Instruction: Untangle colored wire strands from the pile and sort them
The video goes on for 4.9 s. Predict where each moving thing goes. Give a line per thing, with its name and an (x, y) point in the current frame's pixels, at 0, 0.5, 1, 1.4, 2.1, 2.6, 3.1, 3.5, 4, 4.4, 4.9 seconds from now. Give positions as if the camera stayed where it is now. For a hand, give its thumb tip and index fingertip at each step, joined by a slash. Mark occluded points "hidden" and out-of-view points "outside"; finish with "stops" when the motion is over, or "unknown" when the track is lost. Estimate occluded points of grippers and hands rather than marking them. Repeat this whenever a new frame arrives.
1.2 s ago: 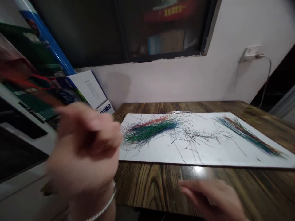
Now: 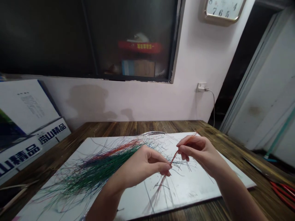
left hand: (170, 167)/(174, 174) (173, 156)/(172, 161) (177, 163)/(176, 164) (172, 152)/(174, 154) (170, 150)/(172, 155) (169, 150)/(167, 152) (175, 162)/(177, 161) (176, 166)/(181, 169) (178, 169)/(183, 173) (178, 168)/(179, 169) (179, 168)/(176, 168)
right hand: (179, 148)/(178, 149) (178, 145)/(182, 140) (173, 153)/(175, 155) (169, 162)/(172, 168) (171, 159)/(172, 163) (173, 157)/(175, 161) (174, 152)/(176, 157) (176, 148)/(172, 151) (175, 152)/(172, 152) (174, 156)/(173, 152) (176, 158)/(172, 156)

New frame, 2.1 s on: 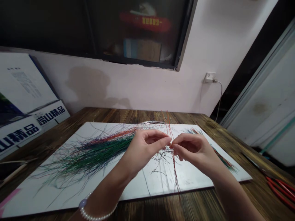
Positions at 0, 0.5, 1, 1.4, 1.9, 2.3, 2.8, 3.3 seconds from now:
small bunch of orange wire strands: (172, 149) (173, 151) (174, 146) (176, 149) (177, 151) (176, 151) (176, 150) (178, 148)
left hand: (172, 138)/(173, 144) (170, 138)/(168, 140) (176, 151)/(177, 150) (176, 156)/(182, 159) (179, 158)/(184, 163) (179, 158)/(179, 159) (179, 157)/(176, 157) (180, 155)/(177, 155)
right hand: (172, 148)/(172, 152) (174, 146)/(176, 150) (176, 141)/(177, 146) (178, 137)/(173, 140) (177, 141)/(173, 141) (175, 145)/(175, 141) (178, 147)/(173, 145) (181, 147)/(175, 143)

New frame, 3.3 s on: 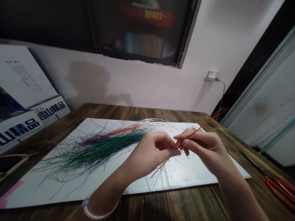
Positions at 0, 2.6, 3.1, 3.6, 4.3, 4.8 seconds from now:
small bunch of orange wire strands: (180, 145) hidden hidden hidden hidden (161, 128)
bundle of straightened multicolored wires: hidden (211, 147) (214, 145) (218, 127) (161, 137) (156, 137)
right hand: (182, 144)/(177, 140) (208, 148)/(208, 147) (209, 143)/(210, 143) (213, 128)/(215, 130) (155, 155)/(153, 150) (174, 139)/(177, 149)

